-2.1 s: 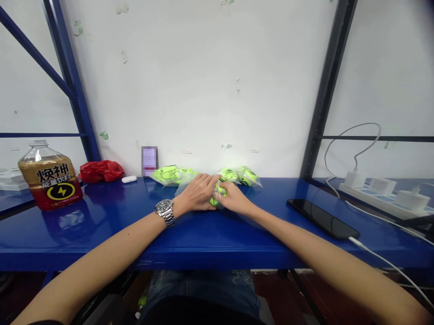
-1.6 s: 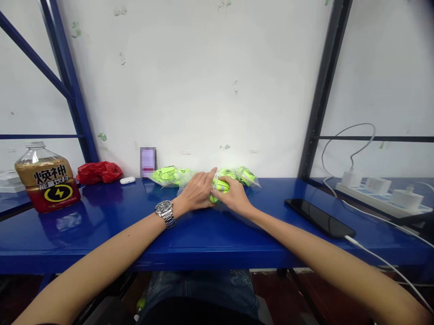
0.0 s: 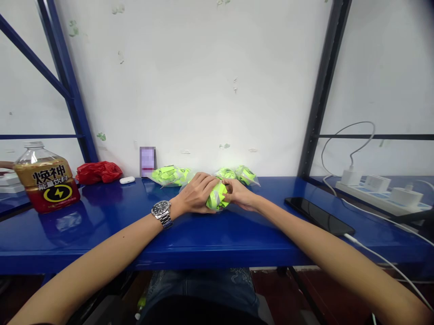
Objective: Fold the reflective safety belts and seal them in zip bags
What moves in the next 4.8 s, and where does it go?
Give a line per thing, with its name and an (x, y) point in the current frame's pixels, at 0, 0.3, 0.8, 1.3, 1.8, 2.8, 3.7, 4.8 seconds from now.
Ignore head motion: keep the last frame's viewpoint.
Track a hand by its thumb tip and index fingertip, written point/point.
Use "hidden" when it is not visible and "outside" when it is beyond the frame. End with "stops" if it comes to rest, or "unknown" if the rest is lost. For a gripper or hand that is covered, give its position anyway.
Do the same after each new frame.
neon yellow reflective belt: (216, 196) (216, 196) (213, 189) (204, 192) (211, 180) (214, 194) (209, 184) (211, 183)
clear zip bag: (205, 193) (206, 193) (209, 188) (208, 194) (211, 179) (214, 191) (209, 181) (211, 180)
left hand: (220, 208)/(223, 183) (225, 205)/(229, 185) (225, 200)/(221, 170) (231, 212)/(234, 181) (226, 190)/(212, 158) (203, 166)/(206, 171) (196, 164)/(197, 166) (195, 161)/(194, 164)
right hand: (218, 198)/(219, 189) (217, 192)/(226, 194) (219, 183)/(219, 182) unknown

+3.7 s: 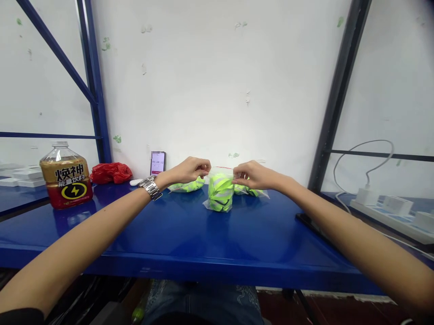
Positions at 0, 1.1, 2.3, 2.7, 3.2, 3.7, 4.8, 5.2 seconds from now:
clear zip bag: (220, 190) (221, 188) (222, 192) (223, 192) (224, 193) (224, 195) stops
left hand: (208, 172)/(209, 173) (207, 168)/(206, 171) (212, 173)/(210, 175) (213, 175)/(212, 177) (219, 175)/(218, 177) (220, 177)/(217, 181) (221, 181)/(223, 184) (226, 186)/(222, 189)
right hand: (233, 182)/(239, 182) (238, 173)/(240, 175) (235, 176)/(237, 178) (237, 177)/(238, 180) (235, 177)/(236, 179) (235, 178)/(237, 180) (238, 184)/(236, 186) (236, 185)/(233, 189)

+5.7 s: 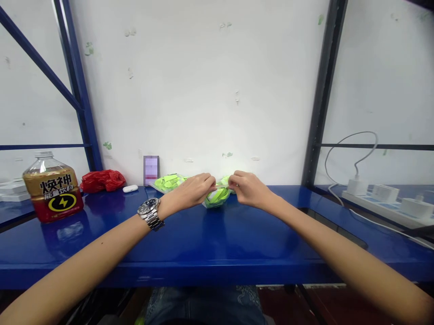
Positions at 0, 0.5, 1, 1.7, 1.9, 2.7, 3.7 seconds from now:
neon yellow reflective belt: (216, 195) (213, 201) (208, 186) stops
clear zip bag: (216, 194) (213, 202) (208, 187) stops
neon yellow reflective belt with black buckle: hidden (229, 183) (229, 183) (225, 185) (223, 188) (221, 190) (224, 193)
clear zip bag: hidden (229, 184) (229, 184) (225, 186) (222, 191) (220, 192) (223, 192)
left hand: (215, 188)/(210, 191) (197, 208)/(197, 213) (195, 191)/(195, 194) (213, 198)/(209, 200) (220, 194)/(216, 202) (218, 199)/(220, 203) (224, 203)/(220, 196)
right hand: (234, 187)/(232, 191) (239, 206)/(231, 208) (221, 196)/(219, 196) (231, 191)/(230, 192) (224, 198)/(228, 202) (223, 200)/(224, 202) (234, 185)/(232, 189)

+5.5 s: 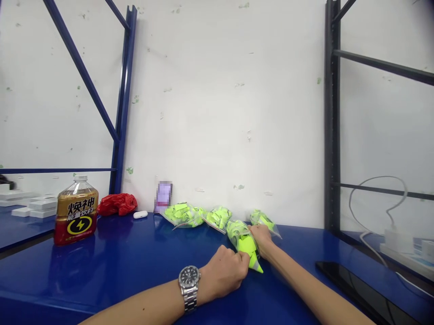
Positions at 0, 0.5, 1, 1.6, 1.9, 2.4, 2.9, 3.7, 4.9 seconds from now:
neon yellow reflective belt with black buckle: (244, 244) (245, 255) (233, 264) (226, 248) (226, 246) (218, 255) (212, 249) (201, 241) (215, 234)
clear zip bag: (238, 233) (239, 235) (241, 236) (237, 239) (235, 241) (229, 237) (227, 230) hidden (245, 224)
left hand: (238, 267)/(241, 267) (239, 287)/(238, 292) (203, 277)/(211, 281) (228, 246)/(220, 243) (225, 255)/(219, 262) (208, 286)/(199, 302) (192, 290)/(183, 308) (181, 241)/(172, 247) (227, 237)/(233, 226)
right hand: (248, 229)/(251, 234) (250, 233)/(254, 233) (246, 227)/(248, 229) (239, 228)/(244, 236) (240, 224)/(246, 235) (235, 221)/(235, 225) (236, 217)/(236, 219) unknown

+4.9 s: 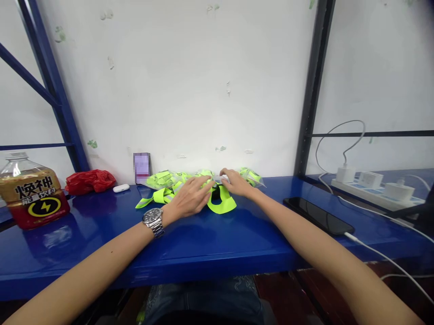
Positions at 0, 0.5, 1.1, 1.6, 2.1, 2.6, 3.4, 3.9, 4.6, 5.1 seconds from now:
left hand: (208, 194)/(213, 184) (204, 196)/(206, 192) (204, 199)/(204, 181) (200, 195)/(199, 180) (199, 195)/(200, 180) (199, 194)/(200, 178) (204, 197)/(204, 176) (207, 197)/(206, 180) (203, 194)/(200, 177) (204, 194)/(202, 177)
right hand: (222, 180)/(219, 176) (210, 197)/(207, 195) (213, 187)/(210, 183) (213, 196)/(208, 186) (214, 195)/(209, 189) (215, 193)/(209, 187) (213, 194)/(207, 189) (213, 194)/(205, 189) (221, 191)/(214, 173) (217, 193)/(208, 176)

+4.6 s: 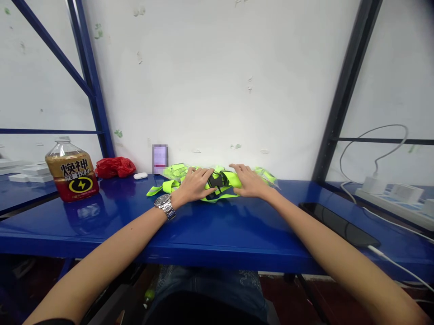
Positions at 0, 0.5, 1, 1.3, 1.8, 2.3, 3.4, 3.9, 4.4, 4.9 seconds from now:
left hand: (216, 188)/(215, 171) (218, 188)/(216, 171) (214, 181)/(209, 164) (217, 187)/(213, 168) (217, 189)/(215, 170) (218, 193)/(217, 175) (220, 197)/(221, 177) (222, 196)/(222, 172) (228, 199)/(221, 202) (222, 191)/(224, 185)
right hand: (234, 187)/(228, 168) (230, 188)/(222, 171) (240, 178)/(241, 162) (232, 183)/(228, 167) (232, 186)/(226, 169) (231, 190)/(224, 173) (226, 200)/(220, 168) (225, 194)/(217, 170) (231, 176)/(231, 165) (238, 167)/(237, 169)

